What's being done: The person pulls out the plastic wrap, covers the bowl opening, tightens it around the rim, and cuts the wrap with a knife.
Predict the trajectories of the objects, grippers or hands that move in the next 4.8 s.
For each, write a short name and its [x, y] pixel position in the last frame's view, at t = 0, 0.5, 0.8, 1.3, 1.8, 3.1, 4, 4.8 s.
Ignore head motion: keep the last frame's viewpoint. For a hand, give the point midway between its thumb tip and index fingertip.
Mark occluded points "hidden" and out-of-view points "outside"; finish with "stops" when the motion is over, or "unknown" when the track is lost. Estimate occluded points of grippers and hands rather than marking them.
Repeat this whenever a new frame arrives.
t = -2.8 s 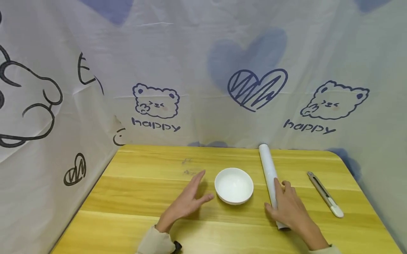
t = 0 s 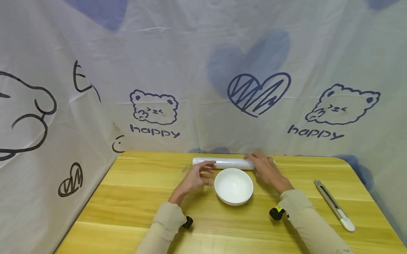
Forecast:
left hand: [213, 170] [207, 162] [204, 162] [204, 163] [202, 160] [201, 160] [202, 159] [214, 162]
right hand: [245, 161] [250, 162] [255, 165] [257, 166] [258, 164] [260, 162] [255, 158] [242, 160]

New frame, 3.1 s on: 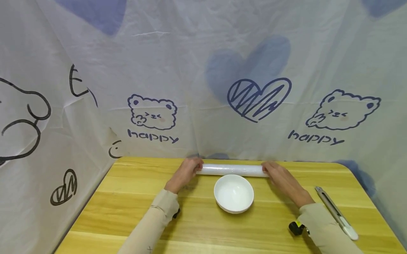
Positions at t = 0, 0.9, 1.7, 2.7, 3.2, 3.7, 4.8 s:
left hand: [200, 166] [201, 165] [214, 167] [228, 167] [229, 166] [228, 163] [223, 165]
right hand: [260, 167] [255, 163] [242, 165] [241, 159] [240, 159] [232, 163] [228, 161]

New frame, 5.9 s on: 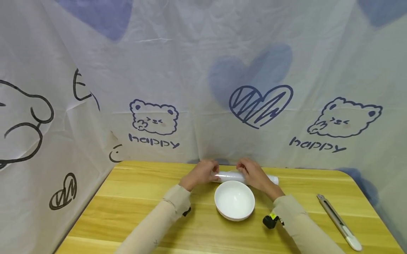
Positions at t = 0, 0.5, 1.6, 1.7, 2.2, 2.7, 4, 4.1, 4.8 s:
left hand: [215, 172] [215, 168] [210, 163] [210, 161] [209, 153] [209, 148] [208, 142] stops
right hand: [235, 166] [238, 169] [253, 162] [253, 161] [253, 155] [255, 150] [255, 143] stops

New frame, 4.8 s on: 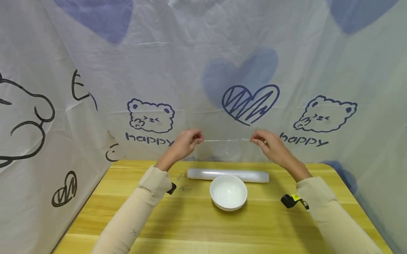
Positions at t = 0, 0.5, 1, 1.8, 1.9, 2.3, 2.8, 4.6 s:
left hand: [202, 140] [201, 152] [199, 172] [201, 211] [202, 212] [204, 207] [200, 206] [211, 198]
right hand: [248, 140] [251, 156] [253, 177] [252, 216] [251, 216] [249, 212] [254, 211] [253, 175]

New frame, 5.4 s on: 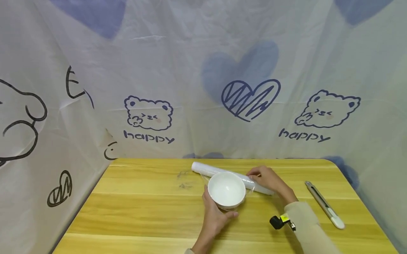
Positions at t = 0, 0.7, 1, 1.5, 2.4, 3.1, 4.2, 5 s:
white bowl: [226, 190] [220, 188] [219, 185] [218, 183] [216, 184] [217, 183] [214, 184] [213, 183]
roll of plastic wrap: [232, 176] [242, 191] [240, 195] [240, 194] [246, 189] [249, 188] [254, 191] [255, 195]
left hand: [219, 194] [209, 188] [205, 185] stops
right hand: [244, 174] [245, 189] [241, 193] [239, 182] [242, 178] [246, 177] [251, 181] [252, 185]

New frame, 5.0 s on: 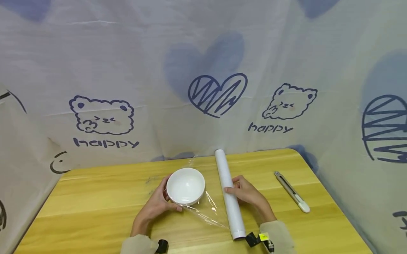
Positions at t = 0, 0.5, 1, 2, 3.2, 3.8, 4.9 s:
utility knife: [292, 191] [292, 191] [290, 189] [283, 181] [280, 179] [245, 165] [224, 163]
left hand: [179, 187] [178, 187] [179, 187] [177, 188] [177, 187] [185, 155] [206, 154]
right hand: [226, 182] [235, 174] [285, 180] [276, 175] [273, 177] [239, 161] [221, 160]

